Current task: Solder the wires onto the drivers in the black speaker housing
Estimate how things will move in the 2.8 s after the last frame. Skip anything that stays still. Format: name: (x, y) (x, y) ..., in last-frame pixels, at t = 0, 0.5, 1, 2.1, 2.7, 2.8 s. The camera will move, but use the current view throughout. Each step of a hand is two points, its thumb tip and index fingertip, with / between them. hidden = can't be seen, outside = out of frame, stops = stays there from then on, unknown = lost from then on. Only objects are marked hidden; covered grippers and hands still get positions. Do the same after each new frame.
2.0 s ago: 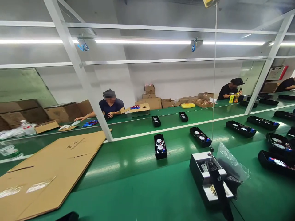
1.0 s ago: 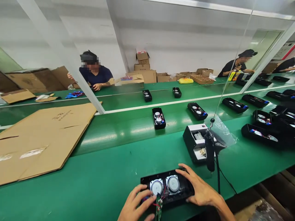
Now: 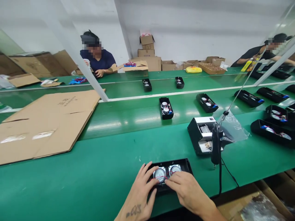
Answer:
black speaker housing with two drivers: (167, 176) (168, 176) (169, 178) (168, 166) (170, 172) (169, 175)
left hand: (152, 187)/(161, 181) (158, 193)/(161, 188) (161, 194)/(162, 186) (163, 180)/(154, 174) (161, 192)/(160, 186) (162, 193)/(161, 187)
right hand: (173, 184)/(164, 185) (172, 196)/(163, 192) (170, 199)/(163, 195) (164, 178)/(161, 170) (172, 168)/(168, 168) (175, 166)/(172, 168)

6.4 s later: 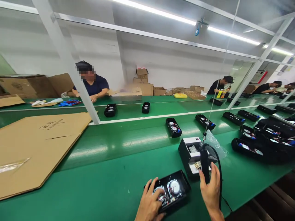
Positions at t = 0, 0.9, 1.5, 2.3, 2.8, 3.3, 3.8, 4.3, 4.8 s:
black corded electric screwdriver: (205, 166) (211, 157) (216, 150) (185, 182) (182, 186) (183, 186) (182, 197) (180, 209) (221, 153)
left hand: (164, 211)/(163, 205) (167, 213)/(161, 209) (166, 213)/(162, 209) (168, 215)/(168, 208) (169, 214)/(169, 205) (169, 215)/(168, 210) (168, 215)/(169, 207) (167, 210)/(168, 206) (165, 212)/(166, 206)

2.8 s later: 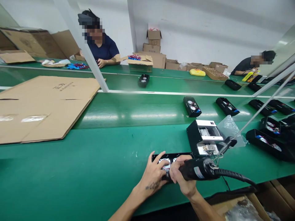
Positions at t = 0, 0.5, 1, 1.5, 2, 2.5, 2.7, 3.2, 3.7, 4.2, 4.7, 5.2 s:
black corded electric screwdriver: (196, 169) (199, 171) (193, 180) (188, 189) (244, 144) (243, 155) (251, 159) (254, 147) (246, 144) (242, 165) (222, 175) (220, 181)

